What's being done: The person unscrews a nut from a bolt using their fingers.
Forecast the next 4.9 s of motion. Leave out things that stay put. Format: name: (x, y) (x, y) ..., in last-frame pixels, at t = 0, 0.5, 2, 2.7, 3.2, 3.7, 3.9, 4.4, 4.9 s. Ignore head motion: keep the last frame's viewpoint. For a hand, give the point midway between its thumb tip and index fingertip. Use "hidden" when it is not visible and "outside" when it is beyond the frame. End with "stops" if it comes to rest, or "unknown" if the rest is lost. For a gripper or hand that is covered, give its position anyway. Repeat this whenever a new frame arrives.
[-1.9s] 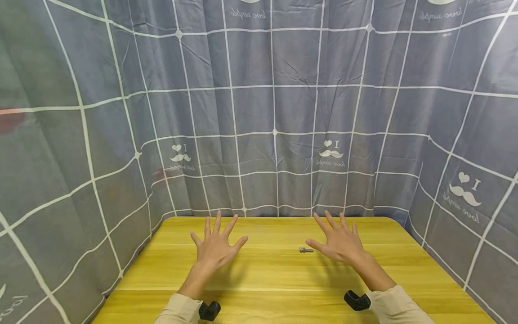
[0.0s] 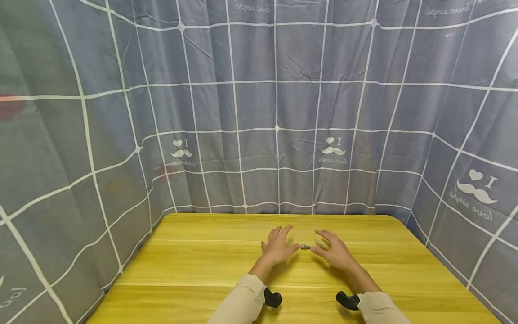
silver metal bolt: (307, 248) (307, 248) (300, 248) (283, 252) (279, 249) stops
small silver nut: (305, 248) (305, 248) (296, 248) (280, 252) (276, 249) stops
left hand: (293, 235) (299, 245) (294, 250) (276, 253) (273, 251) stops
right hand: (312, 239) (310, 247) (304, 249) (285, 252) (280, 246) (273, 248) stops

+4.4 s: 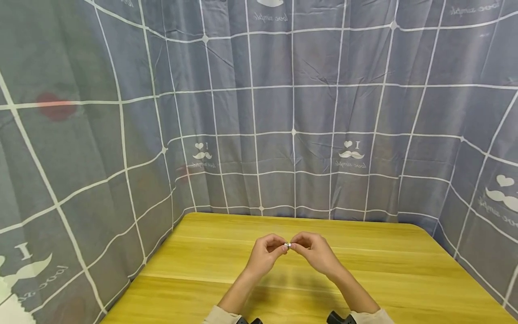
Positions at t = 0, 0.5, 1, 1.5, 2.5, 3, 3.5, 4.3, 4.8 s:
silver metal bolt: (290, 246) (292, 246) (288, 246) (288, 245) (292, 233) (294, 228) (298, 225) (300, 221) (302, 220)
small silver nut: (289, 246) (290, 246) (289, 246) (288, 245) (290, 233) (293, 228) (295, 225) (296, 221) (298, 220)
left hand: (285, 247) (286, 247) (286, 247) (285, 247) (285, 234) (290, 230) (292, 225) (293, 221) (295, 221)
right hand: (287, 246) (287, 247) (287, 244) (287, 244) (288, 235) (292, 228) (294, 226) (293, 222) (295, 220)

